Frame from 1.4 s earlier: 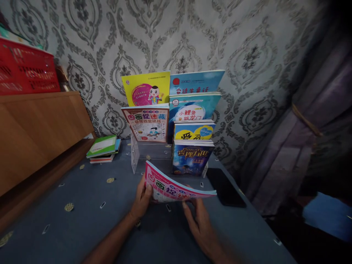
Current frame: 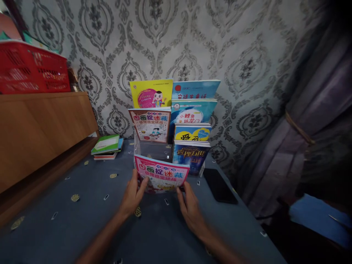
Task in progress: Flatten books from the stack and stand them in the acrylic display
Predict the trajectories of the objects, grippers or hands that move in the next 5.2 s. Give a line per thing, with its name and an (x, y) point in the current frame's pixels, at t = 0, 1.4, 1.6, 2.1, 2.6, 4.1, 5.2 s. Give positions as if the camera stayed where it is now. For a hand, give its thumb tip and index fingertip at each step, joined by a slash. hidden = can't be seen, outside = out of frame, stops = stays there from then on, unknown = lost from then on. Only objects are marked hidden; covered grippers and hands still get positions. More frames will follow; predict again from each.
pink picture book: (161, 178) (150, 120) (152, 122) stops
left hand: (146, 176)/(143, 178) (139, 117)/(134, 115) (142, 120)/(136, 120) (140, 125)/(137, 124) (139, 124)/(138, 121) (136, 121)/(137, 122) (137, 118)/(138, 118)
right hand: (177, 189)/(175, 181) (166, 126)/(164, 122) (167, 127)/(164, 119) (168, 125)/(166, 107) (163, 126)/(164, 113) (162, 121)/(162, 120) (162, 128)/(161, 127)

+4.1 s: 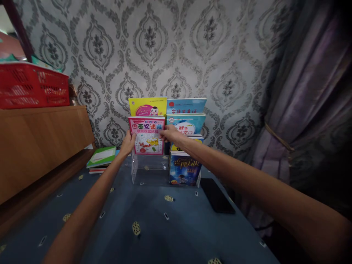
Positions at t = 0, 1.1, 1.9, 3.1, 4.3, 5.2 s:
left hand: (134, 133)/(135, 134) (135, 130)/(135, 130) (135, 130)/(135, 131) (134, 131)/(133, 133) (116, 158)/(114, 154) (110, 165)/(112, 161)
right hand: (158, 133)/(158, 133) (158, 140)/(157, 139) (159, 142)/(158, 140) (157, 210)/(155, 210) (161, 209)/(157, 209) (159, 210)/(155, 212)

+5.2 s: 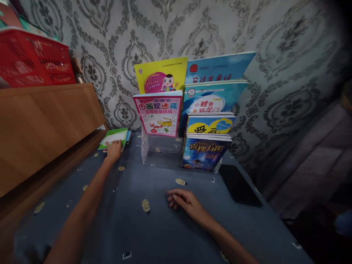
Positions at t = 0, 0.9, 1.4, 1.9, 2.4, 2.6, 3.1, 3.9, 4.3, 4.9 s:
green picture book: (114, 139) (128, 187) (133, 194) (163, 240) (172, 228) (177, 217) (177, 217) (177, 218) (178, 217) (177, 202)
left hand: (120, 146)/(122, 142) (146, 179)/(143, 182) (130, 174)/(129, 166) (166, 205)/(168, 190) (172, 195)/(173, 185) (177, 187)/(178, 181) (165, 186)/(168, 180) (166, 187)/(167, 180) (171, 189)/(171, 180) (173, 179)/(172, 171)
right hand: (170, 194)/(165, 194) (169, 196)/(164, 195) (171, 195)/(164, 194) (171, 199)/(163, 190) (179, 192)/(171, 185) (185, 185)/(178, 179) (168, 198)/(165, 181) (180, 195)/(179, 180) (193, 185)/(183, 177) (194, 185)/(185, 176)

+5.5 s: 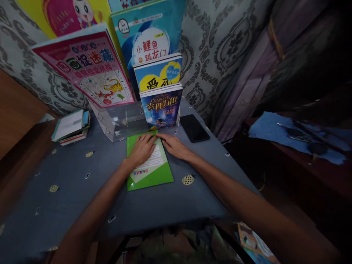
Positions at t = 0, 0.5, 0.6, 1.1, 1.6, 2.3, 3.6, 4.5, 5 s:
left hand: (154, 144)/(157, 138) (155, 146)/(160, 142) (155, 147)/(161, 143) (154, 151)/(164, 149) (155, 159)/(165, 158) (159, 165)/(168, 164) (161, 188)/(171, 179) (129, 200)/(142, 188) (128, 199)/(140, 189)
right hand: (163, 141)/(153, 133) (164, 141)/(156, 128) (164, 141)/(155, 129) (163, 141)/(154, 132) (162, 144)/(154, 134) (160, 147)/(152, 136) (156, 151)/(152, 139) (156, 151)/(152, 142) (137, 204)/(129, 182)

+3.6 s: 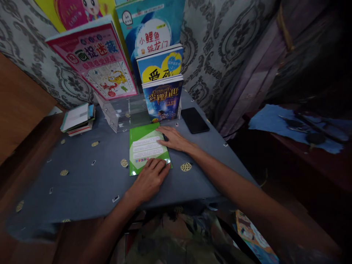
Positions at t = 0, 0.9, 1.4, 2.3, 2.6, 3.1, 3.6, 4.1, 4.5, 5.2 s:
green picture book: (149, 147) (148, 147) (148, 147) (149, 149) (153, 163) (161, 187) (149, 177) (154, 140) (147, 145) (149, 153)
left hand: (161, 173)/(170, 165) (132, 182)/(143, 173) (131, 182)/(142, 173) (131, 160)/(135, 150) (124, 182)/(138, 170) (128, 209)/(141, 192) (124, 184)/(131, 171) (125, 142)/(138, 143) (129, 141)/(128, 148) (130, 150)/(130, 147)
right hand: (157, 141)/(154, 130) (158, 141)/(154, 133) (138, 185)/(132, 166) (160, 173)/(154, 156) (170, 197)/(162, 172) (189, 208)/(172, 203) (184, 182)/(173, 181) (175, 146)/(174, 151) (161, 145)/(168, 152) (158, 148)/(168, 154)

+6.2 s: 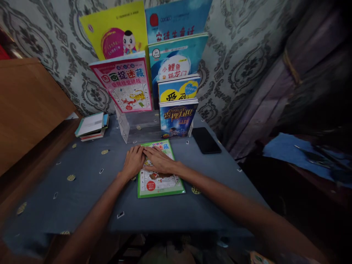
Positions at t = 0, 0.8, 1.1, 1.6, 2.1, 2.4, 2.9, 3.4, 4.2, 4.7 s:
left hand: (143, 154)/(144, 148) (143, 154)/(145, 148) (143, 154)/(145, 148) (156, 152)/(157, 146) (166, 154)/(171, 150) (170, 158)/(172, 153) (171, 158)/(175, 154) (172, 161)/(175, 157) (173, 164)/(176, 161) (173, 167)/(177, 166)
right hand: (142, 169)/(139, 151) (159, 154)/(158, 144) (164, 149)/(160, 143) (168, 140)/(162, 136) (168, 138)/(162, 136) (168, 138)/(163, 138) (171, 142)/(165, 144) (172, 144)/(166, 147) (173, 147)/(168, 151) (174, 148)/(171, 156)

